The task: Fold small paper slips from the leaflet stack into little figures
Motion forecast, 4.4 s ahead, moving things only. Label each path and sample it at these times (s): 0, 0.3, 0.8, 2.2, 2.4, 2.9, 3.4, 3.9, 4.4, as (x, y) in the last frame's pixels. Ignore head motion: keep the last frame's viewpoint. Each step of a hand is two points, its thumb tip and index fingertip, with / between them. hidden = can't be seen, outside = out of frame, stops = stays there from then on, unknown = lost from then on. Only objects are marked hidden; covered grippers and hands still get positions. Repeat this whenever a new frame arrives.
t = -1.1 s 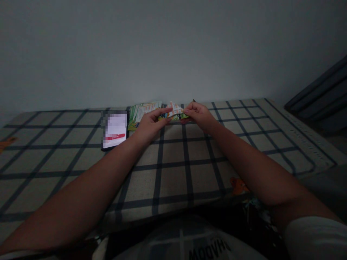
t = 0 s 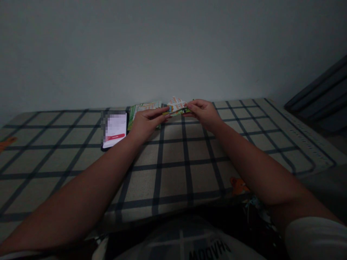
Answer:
folded green and white paper slip: (177, 108) (178, 108) (175, 108) (172, 123) (174, 127) (176, 125) (176, 118) (174, 117) (171, 116)
left hand: (170, 116)/(168, 108) (170, 117)/(168, 113) (167, 112)/(165, 114) (177, 121)/(177, 123) (178, 127)/(177, 128) (180, 126)/(175, 128) (176, 120)/(173, 122) (177, 121)/(173, 124) (174, 117)/(168, 124)
right hand: (185, 105)/(186, 108) (186, 105)/(186, 108) (183, 107)/(183, 108) (175, 117)/(180, 123) (175, 121)/(183, 125) (175, 118)/(181, 122) (175, 119)/(179, 122) (173, 122)/(183, 124) (174, 124)/(180, 130)

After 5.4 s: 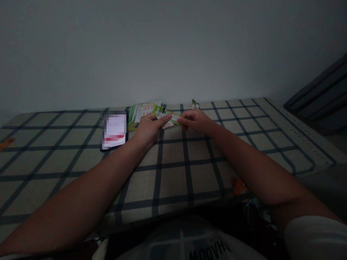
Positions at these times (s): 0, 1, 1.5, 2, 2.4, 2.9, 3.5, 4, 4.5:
folded green and white paper slip: (170, 118) (175, 112) (173, 111) (174, 112) (172, 110) (173, 110) (171, 120) (172, 122) (172, 117)
left hand: (173, 116)/(169, 120) (172, 115)/(162, 124) (172, 117)/(171, 111) (172, 120)/(170, 113) (171, 117)/(170, 117) (173, 118)/(172, 117) (180, 123)/(175, 121) (178, 124)/(174, 122) (177, 117)/(176, 118)
right hand: (176, 120)/(184, 128) (181, 110)/(185, 118) (182, 110)/(182, 110) (182, 118)/(181, 112) (182, 114)/(182, 112) (179, 110)/(181, 108) (178, 122)/(179, 118) (176, 117)/(179, 121) (175, 117)/(177, 119)

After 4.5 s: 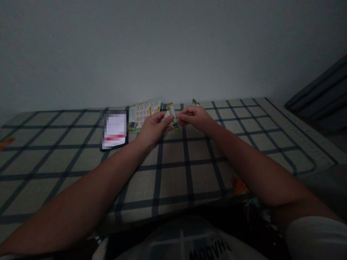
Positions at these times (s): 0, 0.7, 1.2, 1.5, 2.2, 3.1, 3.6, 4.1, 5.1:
right hand: (175, 117)/(178, 118) (175, 124)/(176, 125) (174, 123)/(177, 126) (175, 122)/(178, 125) (176, 118)/(178, 121) (179, 116)/(174, 114) (175, 123)/(176, 126) (177, 121)/(179, 123) (174, 123)/(172, 119)

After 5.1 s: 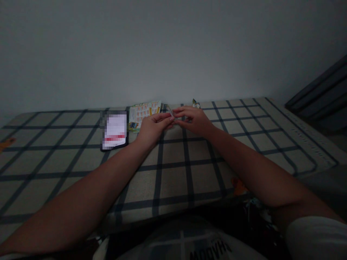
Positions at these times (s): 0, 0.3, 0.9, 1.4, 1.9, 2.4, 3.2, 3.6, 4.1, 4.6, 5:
folded green and white paper slip: (172, 114) (172, 113) (174, 116) (176, 118) (177, 119) (181, 121) (177, 118) (177, 120) (176, 117) (178, 121) (176, 120)
left hand: (176, 118)/(173, 116) (175, 117)/(173, 115) (175, 119)/(173, 116) (172, 125)/(173, 112) (172, 112)/(173, 115) (177, 116)/(176, 120) (173, 117)/(171, 119) (173, 120)/(172, 122) (175, 123)/(173, 120) (175, 126)/(174, 125) (177, 127)/(175, 121)
right hand: (175, 123)/(173, 120) (174, 123)/(173, 119) (176, 122)/(173, 109) (181, 120)/(172, 112) (181, 120)/(175, 119) (179, 121)/(176, 121) (180, 117)/(177, 112) (178, 123)/(180, 120) stops

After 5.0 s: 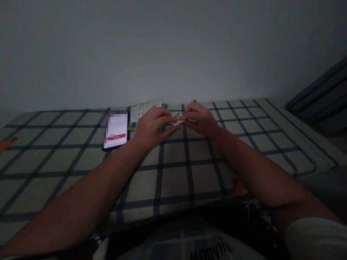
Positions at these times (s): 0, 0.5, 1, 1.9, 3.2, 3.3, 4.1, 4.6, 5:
left hand: (178, 127)/(176, 121) (178, 120)/(174, 116) (175, 120)/(174, 114) (174, 121)/(176, 120) (173, 122)/(173, 115) (174, 123)/(174, 116) (169, 117)/(168, 122) (170, 118)/(169, 122) (172, 118)/(172, 119)
right hand: (180, 123)/(180, 122) (180, 122)/(178, 121) (180, 114)/(180, 113) (175, 120)/(181, 122) (181, 118)/(179, 113) (181, 118)/(178, 115) (177, 123)/(174, 123) (178, 123)/(173, 122) (177, 120)/(175, 119)

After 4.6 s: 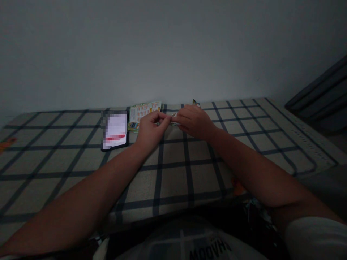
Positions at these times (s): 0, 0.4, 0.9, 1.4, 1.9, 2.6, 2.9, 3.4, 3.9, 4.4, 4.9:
left hand: (169, 118)/(169, 122) (171, 118)/(172, 119) (176, 121)/(173, 120) (180, 125)/(177, 124) (176, 121)/(172, 126) (173, 117)/(170, 117) (173, 118)/(167, 119) (174, 117)/(166, 118) (175, 119)/(168, 118) (178, 122)/(171, 124) (175, 121)/(171, 122)
right hand: (177, 123)/(173, 122) (176, 120)/(174, 119) (177, 121)/(176, 114) (177, 116)/(180, 119) (175, 121)/(180, 126) (173, 125)/(179, 127) (177, 119)/(178, 119) (178, 116)/(178, 113) (179, 115)/(179, 115) stops

